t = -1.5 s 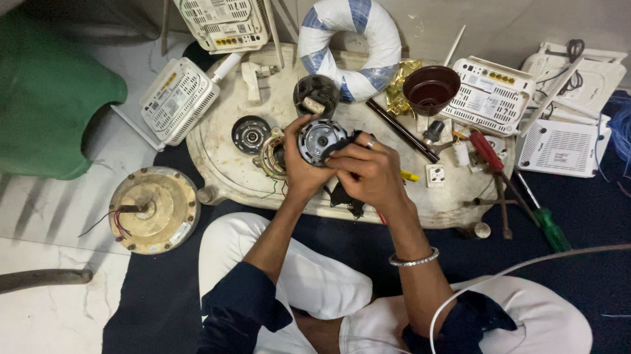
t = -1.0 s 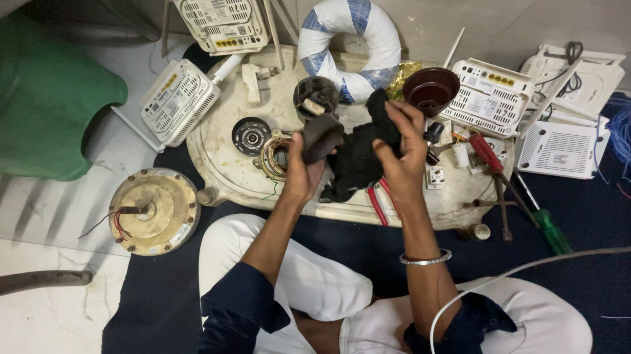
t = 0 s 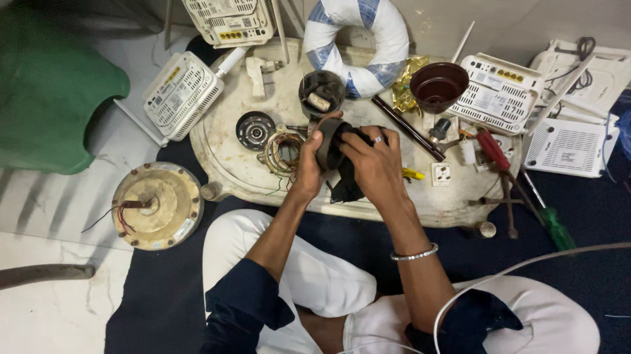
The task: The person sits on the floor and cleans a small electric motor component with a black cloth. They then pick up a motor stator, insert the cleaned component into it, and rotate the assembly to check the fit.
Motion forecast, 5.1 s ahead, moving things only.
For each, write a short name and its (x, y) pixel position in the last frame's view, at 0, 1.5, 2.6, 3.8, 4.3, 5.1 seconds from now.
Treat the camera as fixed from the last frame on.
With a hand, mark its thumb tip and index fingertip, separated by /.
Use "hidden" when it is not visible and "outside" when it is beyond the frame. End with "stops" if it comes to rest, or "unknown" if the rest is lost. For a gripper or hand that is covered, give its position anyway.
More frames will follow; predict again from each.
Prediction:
round dark metal motor housing: (332, 144) (330, 146) (339, 156) (339, 155) (342, 155) (338, 158)
black cloth: (348, 172) (365, 170) (353, 174) (344, 179) (346, 183) (342, 186)
left hand: (318, 134)/(340, 117) (306, 132)/(339, 117) (326, 144)/(349, 131) (322, 142)/(349, 131) (327, 141)/(350, 129) (325, 148)/(346, 133)
right hand: (354, 155)/(342, 145) (374, 140)/(374, 127) (355, 179)/(346, 157) (361, 169)/(351, 144) (363, 167)/(351, 147) (355, 174)/(342, 155)

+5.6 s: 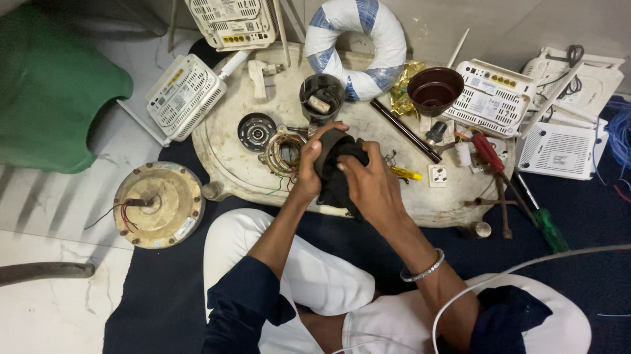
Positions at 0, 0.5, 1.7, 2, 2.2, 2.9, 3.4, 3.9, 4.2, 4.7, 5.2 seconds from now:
round dark metal motor housing: (334, 153) (343, 158) (346, 160) (349, 164) (349, 162) (341, 160) (340, 162) (328, 159) (337, 156) (342, 165) (349, 163)
black cloth: (339, 183) (345, 188) (348, 194) (354, 194) (354, 194) (348, 201) (345, 195) (338, 213) (342, 206) (347, 199) (351, 200)
left hand: (316, 142)/(343, 129) (330, 146)/(353, 134) (335, 151)/(357, 139) (339, 152)/(362, 145) (339, 153)/(357, 142) (327, 153)/(346, 134) (324, 152)/(352, 141) (305, 152)/(334, 132) (317, 151)/(339, 126) (331, 141)/(366, 140) (337, 146)/(360, 143)
right hand: (341, 169)/(341, 158) (348, 164)/(352, 147) (352, 166)/(355, 162) (363, 161)/(361, 156) (358, 159)/(360, 155) (341, 172)/(345, 164) (356, 160)/(355, 150) (325, 176)/(324, 171) (334, 173)/(334, 167) (362, 163)/(357, 152) (363, 163)/(357, 149)

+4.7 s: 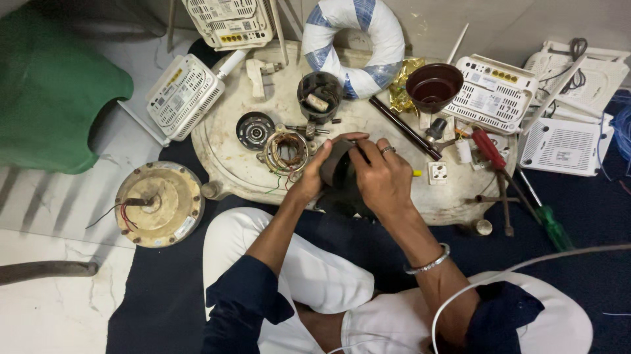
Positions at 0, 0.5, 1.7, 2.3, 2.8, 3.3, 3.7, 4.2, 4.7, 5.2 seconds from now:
round dark metal motor housing: (339, 162) (347, 161) (328, 153) (340, 160) (326, 153) (339, 150) (344, 158) (339, 159) (330, 154) (346, 162)
black cloth: (344, 197) (349, 198) (337, 209) (346, 195) (338, 202) (346, 199) (350, 197) (344, 198) (334, 217) (348, 200)
left hand: (327, 139)/(364, 138) (334, 143)/(357, 141) (310, 143)/(335, 128) (325, 143)/(353, 139) (304, 146)/(330, 129) (313, 132)/(349, 128) (326, 140)/(358, 130) (323, 145)/(351, 137) (308, 138)/(338, 131) (328, 143)/(358, 144)
right hand: (359, 161)/(354, 149) (360, 161)/(354, 146) (320, 170)/(319, 162) (360, 158)/(350, 143) (323, 174)/(322, 166) (353, 154)/(352, 142) (361, 159)/(355, 147) (350, 155)/(351, 145) (326, 175)/(322, 173) (363, 156)/(355, 144)

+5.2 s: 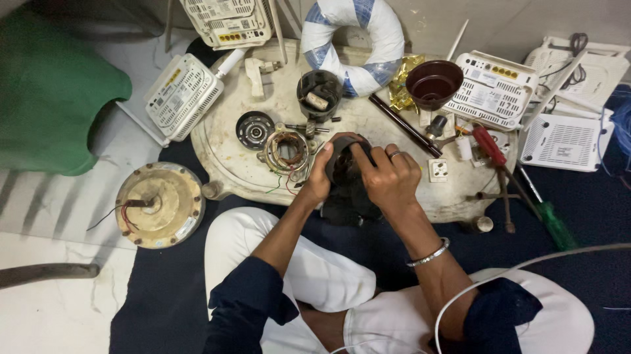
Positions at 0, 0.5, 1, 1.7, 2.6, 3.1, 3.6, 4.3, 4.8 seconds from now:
round dark metal motor housing: (347, 160) (332, 155) (343, 161) (332, 151) (343, 159) (341, 165) (334, 156) (340, 158) (340, 159)
black cloth: (349, 199) (342, 210) (347, 199) (348, 194) (340, 201) (337, 202) (343, 203) (350, 199) (343, 203)
left hand: (328, 142)/(358, 142) (314, 143)/(341, 133) (325, 143)/(354, 140) (309, 132)/(344, 128) (325, 140)/(358, 140) (329, 143)/(359, 145) (316, 136)/(348, 137) (320, 137)/(342, 139) (320, 142)/(350, 137)
right hand: (364, 155)/(356, 143) (326, 175)/(321, 171) (360, 158)/(351, 144) (351, 149)/(353, 143) (336, 157)/(347, 143) (341, 164)/(339, 155) (338, 182)/(324, 173) (347, 165)/(337, 148) (350, 164)/(351, 156)

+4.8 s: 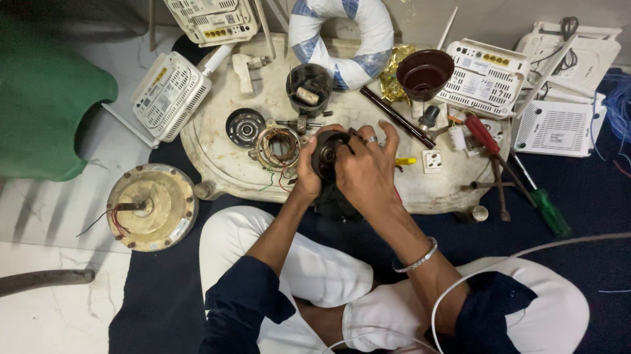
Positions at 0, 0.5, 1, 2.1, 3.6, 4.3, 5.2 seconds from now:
left hand: (311, 137)/(341, 130) (300, 133)/(332, 125) (307, 133)/(341, 127) (308, 131)/(342, 128) (314, 132)/(346, 130) (303, 127)/(335, 124) (312, 131)/(342, 130)
right hand: (342, 158)/(342, 150) (326, 174)/(319, 167) (329, 151)/(332, 140) (341, 156)/(325, 144) (334, 166)/(326, 152) (335, 170)/(321, 164) (339, 158)/(322, 146)

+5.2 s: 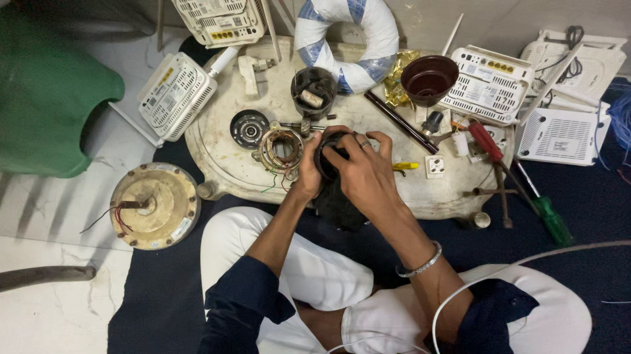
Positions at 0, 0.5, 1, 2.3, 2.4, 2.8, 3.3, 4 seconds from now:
left hand: (316, 133)/(346, 133) (308, 130)/(341, 130) (313, 132)/(345, 129) (309, 137)/(339, 130) (309, 136)/(339, 131) (310, 137)/(339, 130) (303, 131)/(335, 126) (316, 139)/(340, 133)
right hand: (342, 161)/(326, 149) (336, 168)/(322, 158) (351, 155)/(341, 139) (338, 171)/(337, 158) (336, 171)/(337, 161) (329, 176)/(323, 166) (333, 164)/(324, 155) (334, 168)/(333, 160)

